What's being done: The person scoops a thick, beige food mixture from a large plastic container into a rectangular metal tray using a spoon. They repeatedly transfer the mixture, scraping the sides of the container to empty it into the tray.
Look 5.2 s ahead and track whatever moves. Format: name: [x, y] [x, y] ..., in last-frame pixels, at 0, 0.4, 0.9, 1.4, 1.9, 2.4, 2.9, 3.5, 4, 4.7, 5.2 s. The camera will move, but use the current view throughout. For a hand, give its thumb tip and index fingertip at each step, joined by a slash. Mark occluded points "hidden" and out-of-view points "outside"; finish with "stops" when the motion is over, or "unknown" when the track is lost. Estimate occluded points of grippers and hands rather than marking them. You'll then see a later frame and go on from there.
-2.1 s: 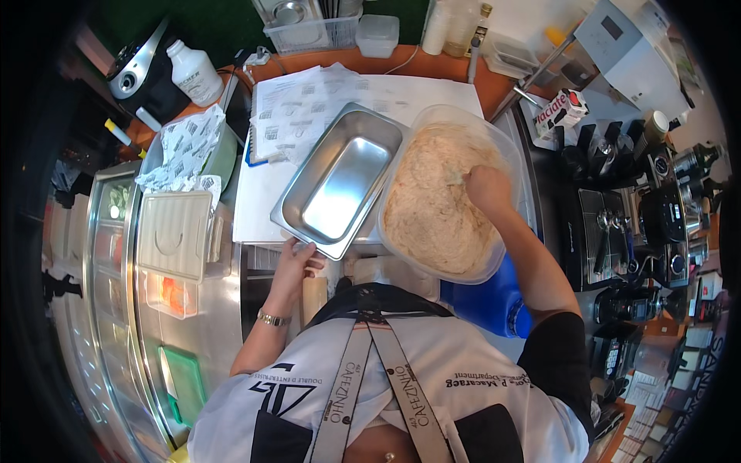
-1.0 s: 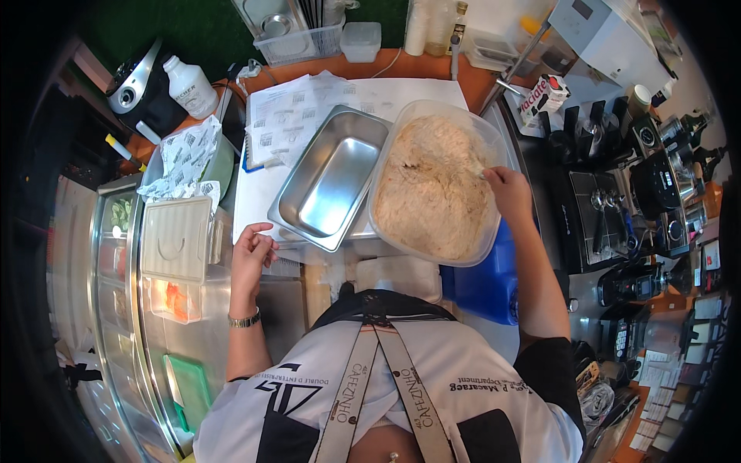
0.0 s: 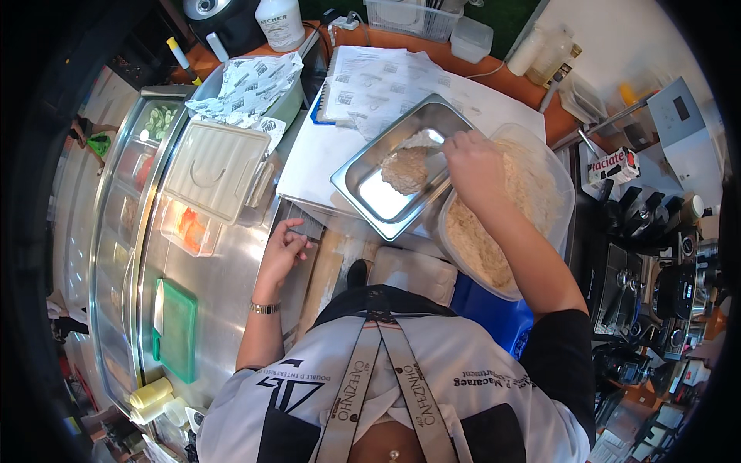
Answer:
pale green serving spoon: [426, 153] [449, 137] [459, 133] [537, 177] [513, 180] [507, 195] [550, 190] [455, 127] [427, 141] [511, 161] hidden
left hand: [305, 239]/[303, 224] [320, 233]/[323, 222] [329, 230]/[333, 220] [427, 252]/[430, 249] [439, 243]/[436, 237] [431, 246]/[426, 233] [352, 230]/[353, 220] [304, 229]/[305, 220] [300, 214]/[305, 206] [350, 211]/[360, 206] [452, 276]/[458, 274]
right hand: [454, 157]/[453, 153] [478, 149]/[482, 149] [489, 151]/[492, 156] [557, 184]/[560, 184] [520, 181]/[525, 183] [522, 193]/[529, 197] [571, 193]/[574, 200] [477, 118]/[478, 112] [452, 136]/[454, 139] [542, 186]/[548, 196] [507, 259]/[518, 251]

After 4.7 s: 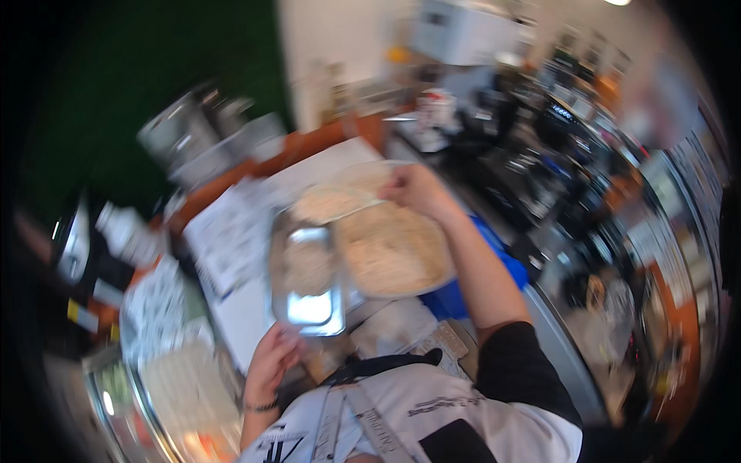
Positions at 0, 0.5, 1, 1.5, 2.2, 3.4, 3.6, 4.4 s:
left hand: [294, 341]/[296, 331] [391, 308]/[394, 303] [452, 361]/[455, 355] [450, 372]/[455, 366] [427, 363]/[432, 354] [436, 377]/[430, 372] [429, 378]/[422, 375] [408, 377]/[399, 391]
right hand: [378, 196]/[389, 196] [412, 257]/[413, 245] [456, 421]/[458, 414] [461, 454]/[448, 454] [496, 417]/[497, 407] [452, 455]/[446, 462] [467, 436]/[458, 440] [505, 391]/[510, 386]

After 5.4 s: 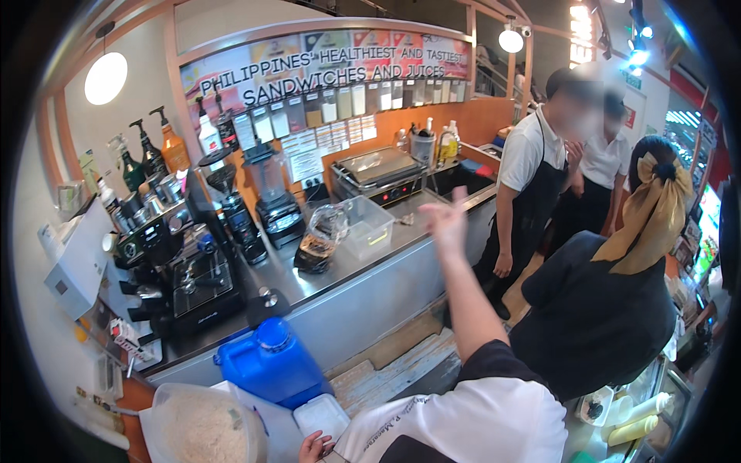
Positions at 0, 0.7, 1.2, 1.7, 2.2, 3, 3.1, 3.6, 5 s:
pale green serving spoon: [235, 419] [235, 419] [235, 419] [235, 419] [235, 419] [235, 419] [235, 419] [211, 425] [190, 444]
left hand: [316, 441]/[315, 433] [348, 408]/[348, 408] [373, 391]/[371, 392] [373, 389]/[370, 391] [366, 391]/[362, 394] outside outside outside outside
right hand: [433, 209]/[460, 188] [558, 175]/[574, 167] [559, 180]/[570, 176] [468, 203]/[476, 185] [434, 338]/[436, 340] [243, 411]/[229, 392] [238, 416]/[225, 396] [199, 407]/[201, 402] [184, 440]/[187, 428]

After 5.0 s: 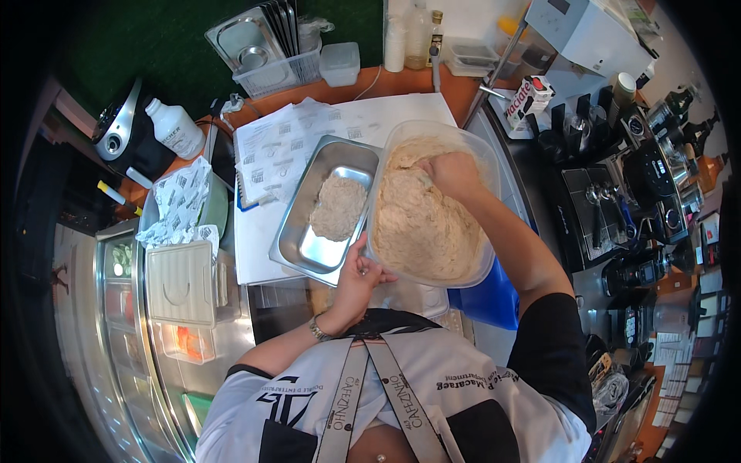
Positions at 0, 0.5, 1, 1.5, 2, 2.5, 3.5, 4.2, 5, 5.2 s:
pale green serving spoon: [417, 174] [445, 195] [457, 149] [314, 209] [327, 189] [379, 156] [431, 201] [475, 145] [326, 176] [346, 185]
left hand: [379, 269]/[367, 237] [309, 263]/[318, 236] [228, 256]/[231, 238] [235, 272]/[239, 255] [251, 270]/[258, 259] [289, 272]/[298, 268] [374, 271]/[366, 235] [252, 256]/[255, 235] [225, 270]/[229, 251] [238, 263]/[245, 245]
right hand: [422, 167]/[437, 173] [456, 174]/[466, 187] [469, 119]/[489, 136] [333, 204]/[335, 201] [349, 185]/[354, 184] [418, 143]/[431, 141] [445, 195]/[454, 195] [499, 144]/[506, 152] [353, 174]/[355, 171] [364, 172]/[374, 171]

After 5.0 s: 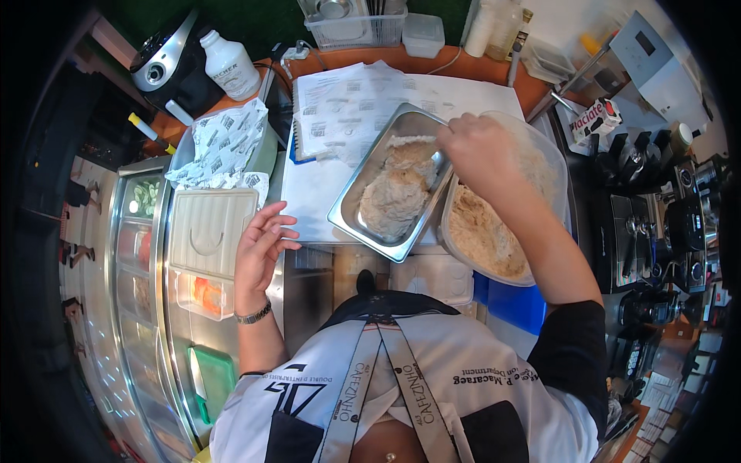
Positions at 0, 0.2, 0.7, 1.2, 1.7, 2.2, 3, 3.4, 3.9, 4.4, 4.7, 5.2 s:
pale green serving spoon: [417, 145] [429, 158] [507, 132] [503, 153] [491, 179] [508, 183] [408, 151] [409, 163] [455, 133] [530, 173] [502, 189] [499, 194]
left hand: [279, 225]/[285, 204] [299, 219]/[308, 200] [354, 238]/[366, 232] [449, 248]/[437, 215] [448, 243]/[435, 210] [419, 253]/[419, 223] [273, 237]/[282, 217] [282, 231]/[293, 213] [372, 256]/[386, 252] [449, 274]/[436, 230] [453, 273]/[435, 228] [445, 270]/[437, 229]
right hand: [448, 150]/[450, 148] [451, 151]/[460, 152] [546, 137]/[550, 146] [522, 157]/[522, 157] [500, 177]/[508, 176] [526, 178]/[530, 183] [435, 145]/[439, 143] [433, 157]/[433, 155] [495, 119]/[502, 118] [545, 174]/[551, 176] [510, 188]/[518, 187] [512, 190]/[517, 192]

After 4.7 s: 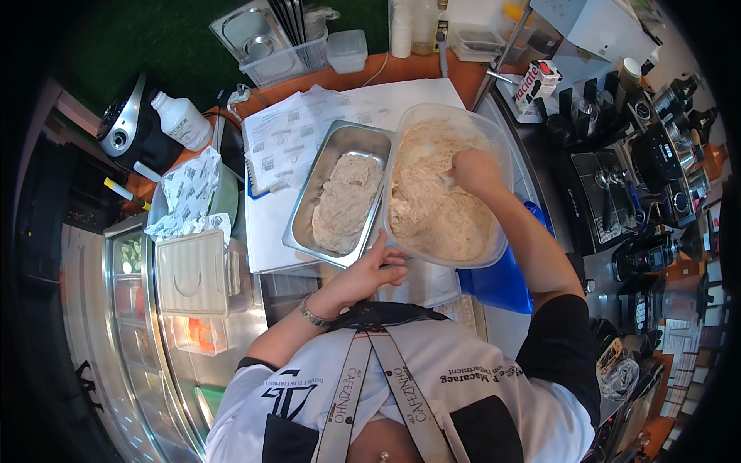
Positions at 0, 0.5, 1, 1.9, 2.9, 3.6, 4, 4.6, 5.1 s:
pale green serving spoon: [446, 177] [444, 183] [477, 160] [333, 165] [335, 184] [360, 152] [465, 174] [441, 203] [469, 173]
left hand: [403, 269]/[381, 231] [393, 268]/[383, 231] [311, 266]/[320, 237] [232, 283]/[237, 261] [269, 258]/[281, 238] [286, 264]/[300, 251] [385, 264]/[376, 228] [392, 267]/[383, 224] [293, 255]/[295, 224]
right hand: [452, 174]/[461, 171] [455, 175]/[462, 176] [500, 152]/[501, 153] [356, 150]/[355, 148] [354, 181]/[354, 179] [397, 132]/[402, 126] [478, 164]/[485, 165] [455, 196]/[461, 196] [492, 170]/[492, 175]

